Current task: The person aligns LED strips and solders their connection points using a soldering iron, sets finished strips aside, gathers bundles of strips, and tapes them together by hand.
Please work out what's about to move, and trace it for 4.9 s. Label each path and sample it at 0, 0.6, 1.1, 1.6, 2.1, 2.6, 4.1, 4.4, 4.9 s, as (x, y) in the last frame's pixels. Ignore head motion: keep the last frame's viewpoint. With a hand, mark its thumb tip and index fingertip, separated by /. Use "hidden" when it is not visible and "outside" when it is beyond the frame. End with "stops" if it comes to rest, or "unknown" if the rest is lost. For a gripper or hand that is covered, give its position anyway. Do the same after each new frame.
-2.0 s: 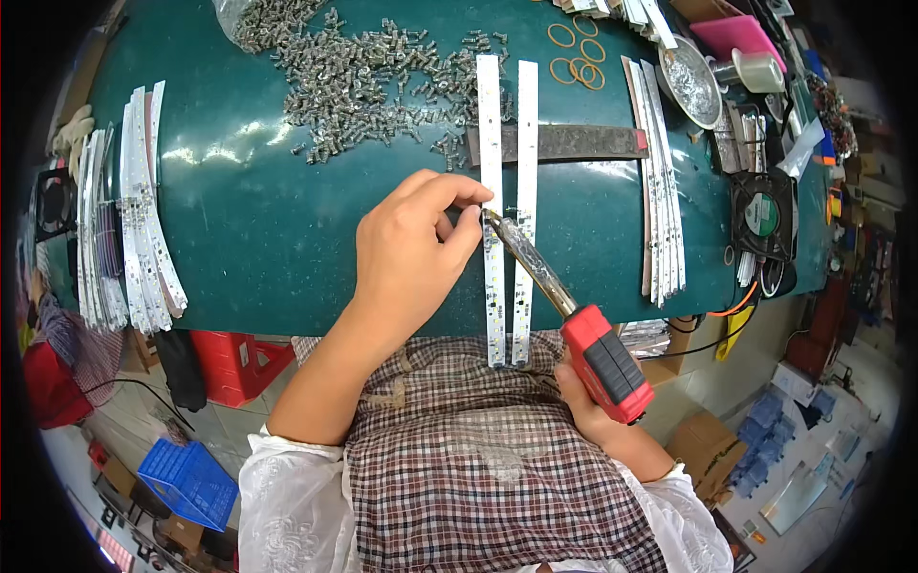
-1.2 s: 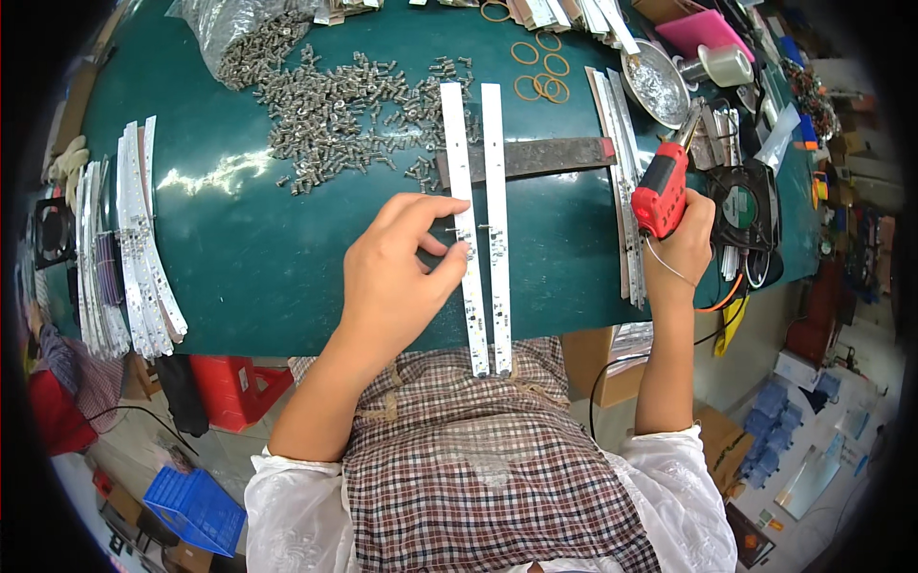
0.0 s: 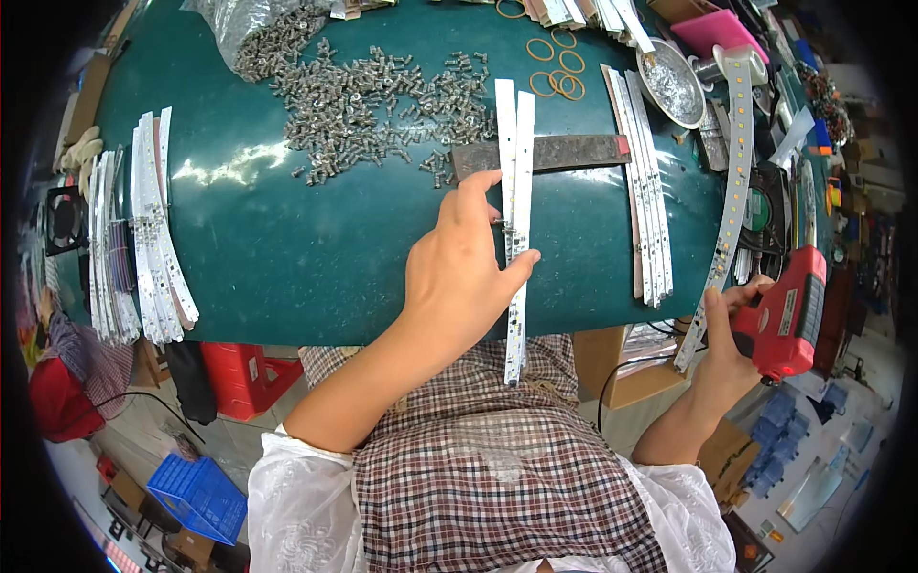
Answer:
red soldering gun: (795, 291) (798, 309) (786, 300) (773, 296) (756, 296) (744, 291) (642, 246) (640, 257) (657, 308)
white LED strip: (512, 233) (414, 199) (137, 242) (132, 241) (126, 238) stops
white LED strip: (522, 236) (431, 200) (152, 241) hidden hidden hidden hidden hidden hidden
white LED strip: (734, 212) (744, 221) (731, 211) (713, 220) (680, 214) (657, 214) (523, 210) (523, 220) (504, 220)
small capacitor: hidden hidden hidden hidden (301, 175) (292, 166) (517, 240) (515, 238) (494, 220)
left hand: (522, 255)/(491, 181) (427, 214)/(371, 131) (141, 231)/(115, 217) (146, 230)/(116, 220) (289, 184)/(280, 174) (289, 174)/(279, 168) (508, 244)/(498, 215) (509, 235)/(501, 211) (488, 224)/(477, 201)
right hand: (710, 291)/(759, 276) (709, 311)/(759, 295) (697, 310)/(750, 290) (676, 323)/(733, 287) (642, 329)/(713, 284) (625, 326)/(692, 285) (537, 300)/(586, 256) (531, 304)/(579, 261) (590, 339)/(605, 308)

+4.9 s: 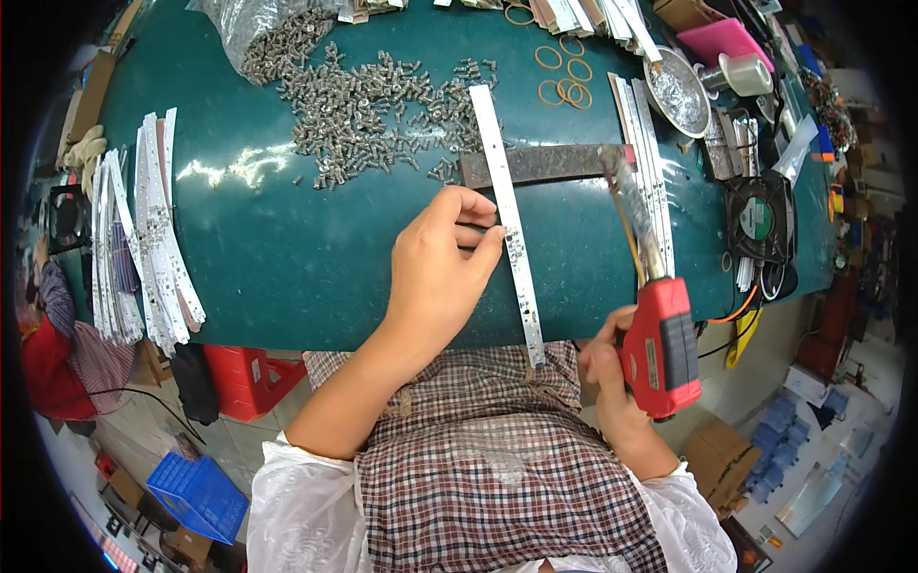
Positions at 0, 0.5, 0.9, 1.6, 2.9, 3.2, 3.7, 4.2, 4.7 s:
red soldering gun: (661, 318) (611, 352) (605, 350) (652, 345) (678, 192) (704, 193) (764, 286) (731, 290) (687, 260)
white LED strip: hidden hidden hidden hidden hidden hidden (690, 230) (634, 238) (578, 218)
small capacitor: hidden hidden hidden hidden hidden hidden (304, 178) (305, 173) (440, 229)
left hand: (496, 233)/(486, 210) (491, 233)/(500, 217) (492, 233)/(499, 215) (490, 234)/(499, 218) (491, 237)/(499, 217) (365, 198)/(365, 183) (299, 187)/(292, 178) (300, 183)/(296, 174) (417, 227)/(418, 210)
right hand: (595, 347)/(609, 317) (568, 386)/(574, 363) (565, 386)/(572, 365) (597, 380)/(605, 361) (665, 225)/(694, 201) (678, 227)/(709, 204) (668, 310)/(723, 282) (623, 335)/(678, 292) (577, 317)/(629, 268)

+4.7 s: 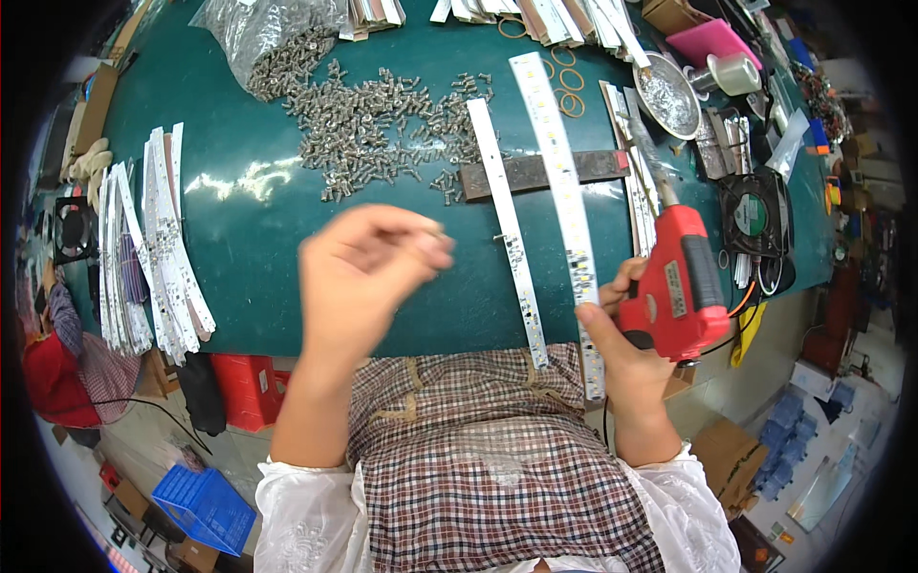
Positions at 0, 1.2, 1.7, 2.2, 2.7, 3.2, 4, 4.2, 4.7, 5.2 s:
red soldering gun: (680, 258) (648, 266) (641, 262) (640, 263) (643, 268) (632, 296) (635, 288) (664, 312) (634, 354) (590, 343)
white LED strip: (574, 222) (542, 236) (550, 236) (548, 239) (548, 240) (541, 244) (488, 230) (475, 233) stops
small capacitor: (443, 236) (536, 255) (538, 254) (535, 253) (535, 254) (535, 256) (487, 241) (470, 233) stops
left hand: (421, 235)/(422, 220) (520, 252)/(529, 258) (524, 250)/(532, 254) (524, 251)/(524, 251) (521, 253)/(525, 253) (525, 259)/(515, 254) (480, 237)/(476, 234) (464, 233)/(459, 231) (453, 238)/(452, 216) (458, 241)/(467, 219)
right hand: (576, 317)/(624, 268) (546, 323)/(593, 276) (540, 325)/(587, 278) (537, 326)/(585, 277) (536, 326)/(587, 277) (533, 321)/(577, 289) (543, 329)/(588, 289) (573, 348)/(611, 313) (579, 391)/(588, 363) (555, 379)/(560, 362)

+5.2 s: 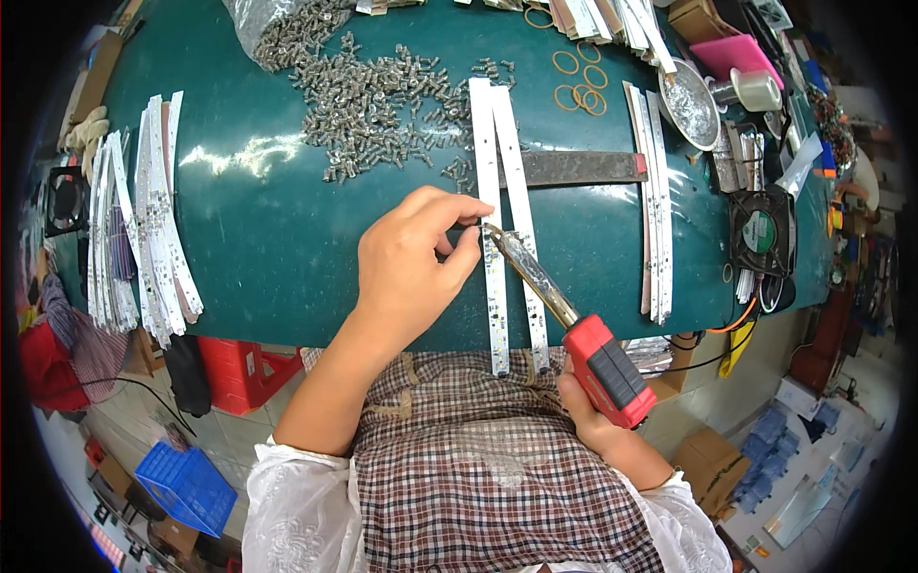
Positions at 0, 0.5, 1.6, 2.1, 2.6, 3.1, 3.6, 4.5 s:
red soldering gun: (594, 348) (596, 347) (685, 199) (729, 201) (782, 290) (709, 274) (664, 267) (657, 270)
white LED strip: hidden hidden hidden (665, 211) (713, 251) (614, 233) (553, 233) (553, 235)
small capacitor: hidden hidden hidden hidden (354, 177) (477, 230) (543, 266) (539, 261)
left hand: (466, 233)/(479, 210) (470, 234)/(485, 210) (478, 247)/(486, 215) (438, 214)/(428, 200) (349, 185)/(336, 192) (453, 226)/(464, 212) (532, 267)/(533, 251) (530, 263)/(528, 238)
right hand: (555, 383)/(562, 366) (557, 383)/(562, 364) (666, 237)/(700, 213) (677, 236)/(710, 216) (705, 314)/(747, 290) (610, 318)/(661, 277) (562, 320)/(609, 274) (551, 325)/(602, 275)

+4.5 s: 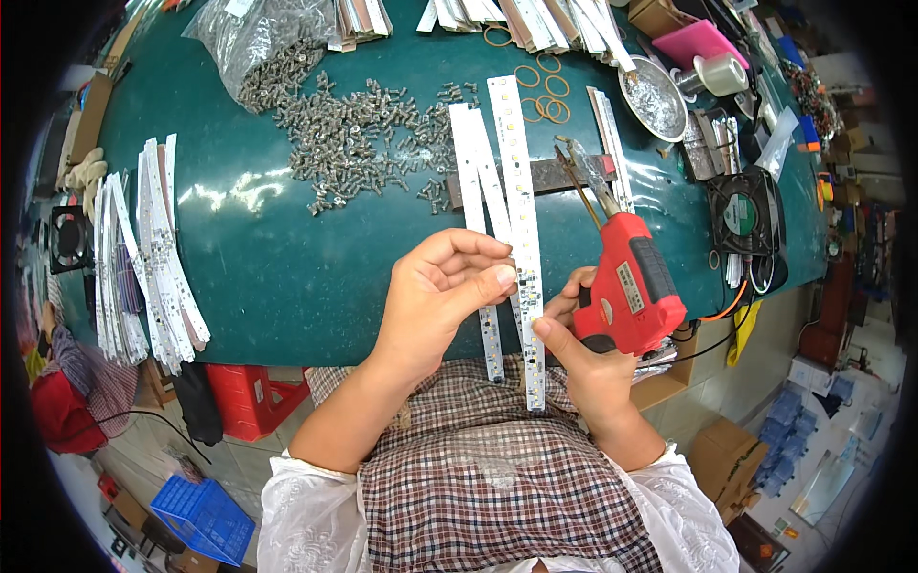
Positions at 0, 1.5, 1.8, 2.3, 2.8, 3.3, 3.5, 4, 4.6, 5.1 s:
red soldering gun: (630, 264) (632, 270) (627, 281) (651, 289) (663, 318) (594, 354) (588, 352) stops
white LED strip: (525, 242) (524, 241) (517, 240) (455, 251) (471, 249) stops
small capacitor: (514, 268) (513, 267) (507, 266) (445, 251) (461, 247) stops
left hand: (504, 271)/(502, 247) (505, 272)/(501, 248) (503, 273)/(497, 248) (443, 251)/(443, 237) (455, 250)/(448, 231) (450, 255)/(458, 235) stops
right hand: (532, 327)/(577, 275) (528, 329)/(571, 281) (524, 331)/(566, 286) (549, 340)/(590, 294) (576, 360)/(608, 324) (555, 394)/(556, 369) stops

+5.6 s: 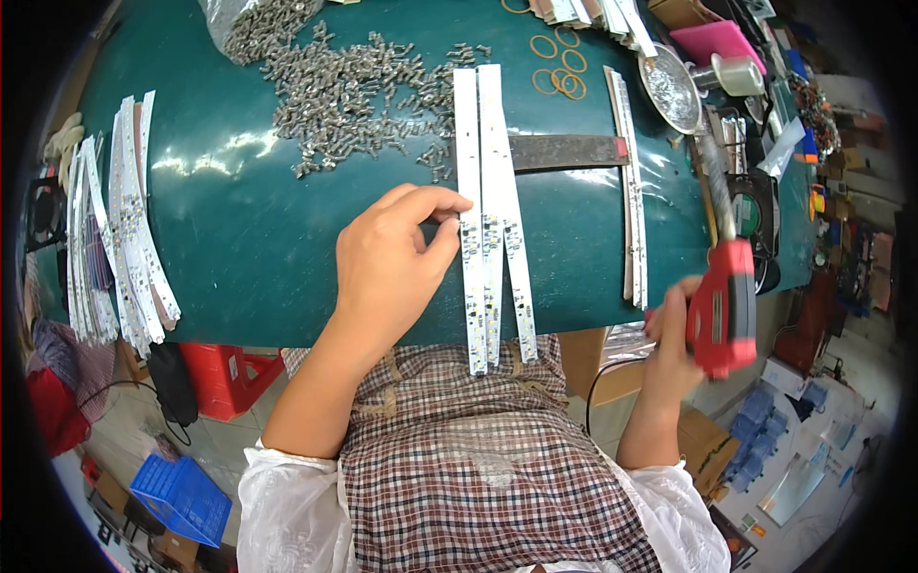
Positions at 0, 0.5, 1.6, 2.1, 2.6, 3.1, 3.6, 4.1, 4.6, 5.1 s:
red soldering gun: (729, 281) (665, 186) (633, 197) (696, 224) (720, 253) (719, 267) (697, 241) (643, 235) stops
white LED strip: (470, 225) (475, 221) (499, 217) stops
white LED strip: (634, 189) (630, 187) (594, 214) (633, 218) (651, 224) (644, 240) (603, 225) (544, 231) stops
small capacitor: (459, 219) (484, 221) (484, 221) (484, 221) (484, 221) (484, 221) hidden hidden hidden hidden
small capacitor: hidden hidden hidden hidden (349, 157) (348, 174) (473, 220) (524, 246) (528, 254) (529, 254)
left hand: (449, 224)/(460, 205) (472, 252)/(471, 206) (338, 170)/(318, 166) (318, 155)/(309, 149) (338, 164)/(331, 149) (339, 178)/(329, 166) (451, 210)/(449, 199) (507, 244)/(514, 238) (517, 252)/(521, 246) (519, 253)/(523, 248)
right hand: (668, 293)/(680, 281) (638, 222)/(675, 201) (598, 240)/(635, 212) (623, 252)/(666, 234) (637, 278)/(679, 249) (627, 300)/(676, 261) (587, 298)/(637, 247) (541, 300)/(588, 252) stops

